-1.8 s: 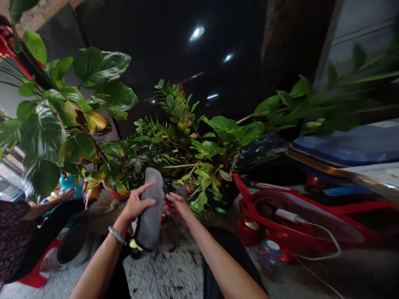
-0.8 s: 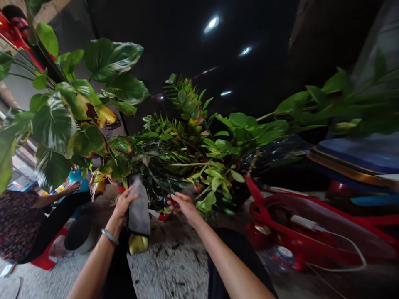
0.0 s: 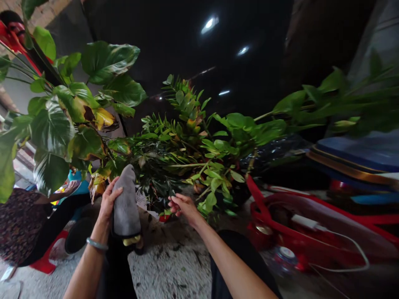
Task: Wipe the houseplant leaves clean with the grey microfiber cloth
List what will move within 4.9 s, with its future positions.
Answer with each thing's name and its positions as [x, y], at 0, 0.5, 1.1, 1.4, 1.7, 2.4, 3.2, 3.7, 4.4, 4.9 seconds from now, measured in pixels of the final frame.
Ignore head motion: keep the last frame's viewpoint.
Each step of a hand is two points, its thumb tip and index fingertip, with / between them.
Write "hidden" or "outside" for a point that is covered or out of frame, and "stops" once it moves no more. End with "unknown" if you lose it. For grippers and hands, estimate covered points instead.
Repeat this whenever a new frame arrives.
grey microfiber cloth: [126, 203] [128, 198] [139, 184] [147, 190] [157, 198] [154, 210] [142, 189] [140, 186] [138, 214] [132, 205]
left hand: [124, 189]/[121, 179] [128, 188]/[123, 172] [139, 178]/[133, 164] [149, 177]/[145, 162] [164, 188]/[164, 174] [159, 195]/[159, 179] [146, 184]/[143, 170] [142, 181]/[139, 168] [140, 202]/[139, 188] [132, 192]/[129, 182]

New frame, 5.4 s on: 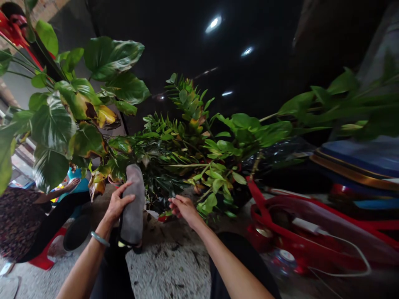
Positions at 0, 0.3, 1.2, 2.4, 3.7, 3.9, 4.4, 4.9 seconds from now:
grey microfiber cloth: [133, 205] [128, 212] [136, 215] [143, 163] [161, 210] [156, 193] [152, 200] [141, 206]
left hand: [135, 197]/[132, 184] [131, 202]/[128, 188] [139, 205]/[137, 186] [145, 160]/[140, 147] [171, 199]/[172, 184] [162, 184]/[158, 170] [158, 194]/[156, 178] [144, 196]/[142, 182]

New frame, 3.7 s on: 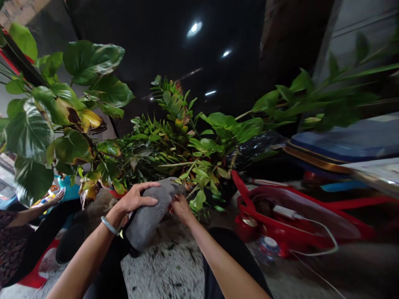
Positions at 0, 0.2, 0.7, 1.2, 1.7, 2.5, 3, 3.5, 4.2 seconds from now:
grey microfiber cloth: [150, 213] [145, 196] [141, 204] [130, 211] [130, 202] [131, 211] [132, 209] [136, 202] [145, 209]
left hand: [159, 201]/[160, 185] [149, 187]/[147, 173] [146, 197]/[144, 181] [133, 201]/[131, 186] [130, 191]/[126, 177] [136, 205]/[134, 189] [135, 202]/[132, 187] [139, 197]/[136, 182] [149, 206]/[150, 189]

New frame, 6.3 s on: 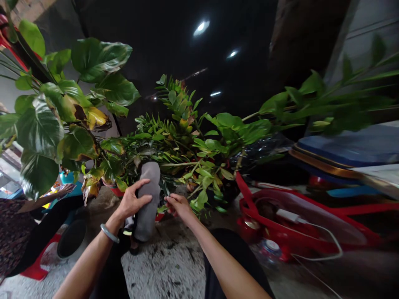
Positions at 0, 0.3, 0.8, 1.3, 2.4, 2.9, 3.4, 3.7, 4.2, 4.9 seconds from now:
grey microfiber cloth: [147, 202] [144, 198] [137, 184] [135, 202] [133, 220] [133, 229] [134, 226] [118, 184] [120, 181] [130, 185]
left hand: [151, 199]/[150, 183] [146, 192]/[143, 176] [139, 177]/[133, 162] [136, 196]/[134, 179] [134, 208]/[130, 192] [133, 210]/[129, 198] [134, 207]/[132, 196] [117, 179]/[110, 169] [123, 178]/[115, 167] [135, 186]/[129, 174]
right hand: [166, 198]/[165, 201] [167, 194]/[166, 197] [169, 191]/[168, 194] [167, 193]/[167, 196] [167, 195]/[166, 198] stops

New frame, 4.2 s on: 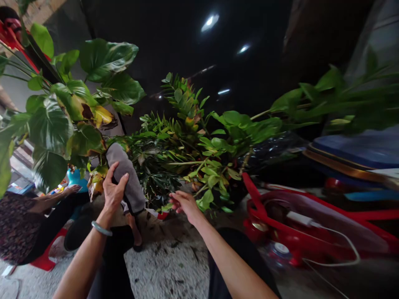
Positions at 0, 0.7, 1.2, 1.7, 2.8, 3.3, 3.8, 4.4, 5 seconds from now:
grey microfiber cloth: [126, 178] [136, 182] [136, 174] [145, 168] [158, 180] [161, 196] [162, 203] [160, 204] [161, 194]
left hand: [128, 175]/[121, 164] [140, 183]/[134, 171] [139, 171]/[132, 160] [149, 169]/[143, 155] [160, 177]/[157, 162] [163, 191]/[165, 175] [165, 200]/[169, 184] [164, 200]/[166, 185] [164, 188]/[163, 174]
right hand: [170, 194]/[170, 197] [170, 194]/[170, 197] [171, 194]/[171, 197] [172, 193]/[172, 197] [175, 192]/[175, 197] [177, 193]/[177, 197] stops

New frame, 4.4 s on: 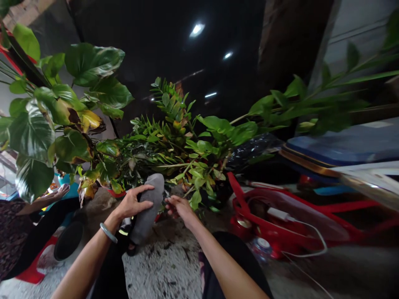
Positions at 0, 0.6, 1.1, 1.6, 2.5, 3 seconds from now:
grey microfiber cloth: [148, 208] [149, 198] [142, 199] [147, 227] [142, 241] [133, 234]
left hand: [152, 204]/[153, 188] [151, 192]/[151, 177] [144, 194]/[144, 178] [150, 225]/[155, 207] [128, 218]/[135, 216] [120, 211]/[129, 215]
right hand: [167, 199]/[165, 202] [167, 198]/[166, 202] [166, 200]/[165, 203] [167, 200]/[167, 205] [134, 246]/[141, 221] [125, 236]/[134, 219]

